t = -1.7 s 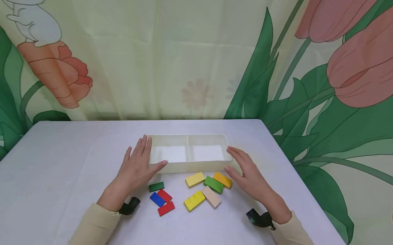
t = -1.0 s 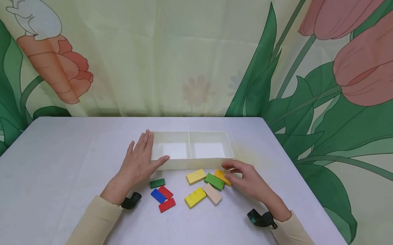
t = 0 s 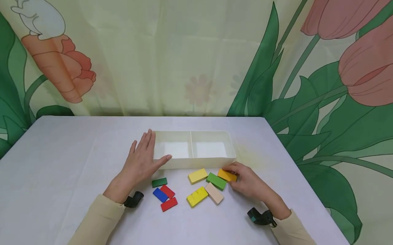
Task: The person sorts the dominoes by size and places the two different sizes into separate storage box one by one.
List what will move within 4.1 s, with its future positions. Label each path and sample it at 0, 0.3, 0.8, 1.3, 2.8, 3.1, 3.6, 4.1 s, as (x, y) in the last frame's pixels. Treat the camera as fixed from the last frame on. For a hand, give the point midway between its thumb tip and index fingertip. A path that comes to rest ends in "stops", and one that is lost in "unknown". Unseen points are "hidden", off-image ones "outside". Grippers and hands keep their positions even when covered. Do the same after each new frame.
orange domino: (227, 176) (228, 175) (230, 171) (226, 160) (200, 145) stops
right hand: (228, 177) (229, 176) (231, 172) (227, 162) (202, 146) (199, 147) (199, 147) (207, 144)

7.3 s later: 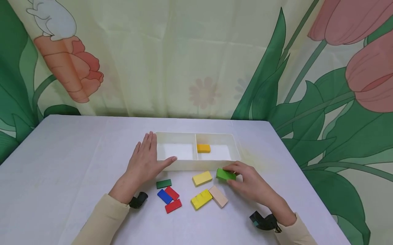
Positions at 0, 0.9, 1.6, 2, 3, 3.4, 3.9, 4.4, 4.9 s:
large light green domino: (226, 176) (222, 156) (214, 151) (209, 152) (205, 153) stops
right hand: (226, 177) (223, 157) (216, 151) (210, 153) (205, 153) (204, 152) (214, 151) (216, 160) (211, 168)

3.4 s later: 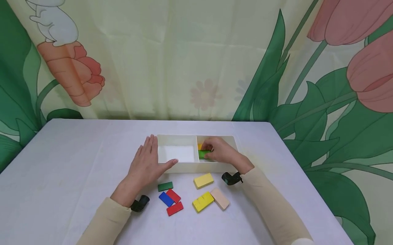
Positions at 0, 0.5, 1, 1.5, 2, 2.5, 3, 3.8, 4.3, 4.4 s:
pale yellow domino: (203, 180) (203, 180) (203, 180) (203, 180) (203, 180) (202, 185) (202, 184) (205, 179) (210, 172) (211, 171)
right hand: (205, 154) (214, 153) (217, 162) (211, 171) (205, 180) (203, 187) (203, 187) (206, 181) (211, 174) (212, 173)

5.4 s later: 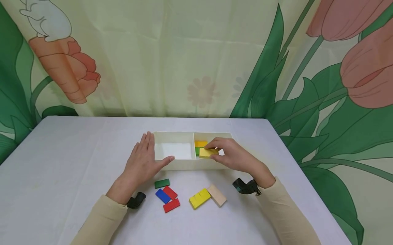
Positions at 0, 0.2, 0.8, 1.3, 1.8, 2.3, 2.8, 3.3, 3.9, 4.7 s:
pale yellow domino: (208, 153) (207, 152) (206, 155) (202, 155) stops
right hand: (210, 155) (209, 153) (208, 156) (205, 157) (202, 157) (206, 152) (214, 158) (221, 165) (220, 179) (212, 192)

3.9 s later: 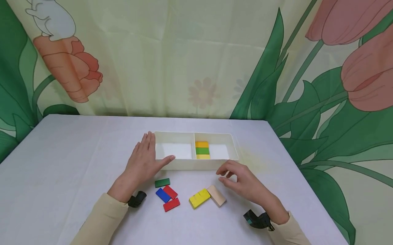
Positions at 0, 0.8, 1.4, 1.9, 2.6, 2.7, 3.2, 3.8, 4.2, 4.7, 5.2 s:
natural wood domino: (217, 195) (215, 193) (215, 185) (215, 184) (216, 174) (216, 174) (217, 164) (218, 152) (218, 152) (215, 148) (213, 148)
right hand: (221, 179) (213, 192) (216, 186) (216, 185) (218, 175) (217, 175) (219, 165) (219, 153) (220, 152) (218, 149) (215, 149)

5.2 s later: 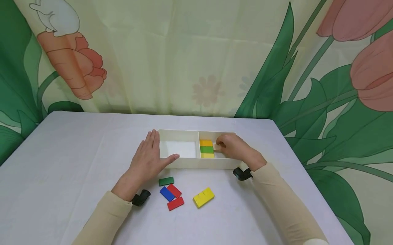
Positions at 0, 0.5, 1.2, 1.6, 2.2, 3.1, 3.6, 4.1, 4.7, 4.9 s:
bright yellow domino: (204, 197) (204, 197) (204, 197) (204, 197) (204, 197) (204, 197) (205, 198) (205, 196) (211, 186) (214, 176)
right hand: (220, 148) (217, 147) (224, 155) (223, 162) (219, 176) (205, 194) (201, 200) (203, 197) (210, 188) (214, 179)

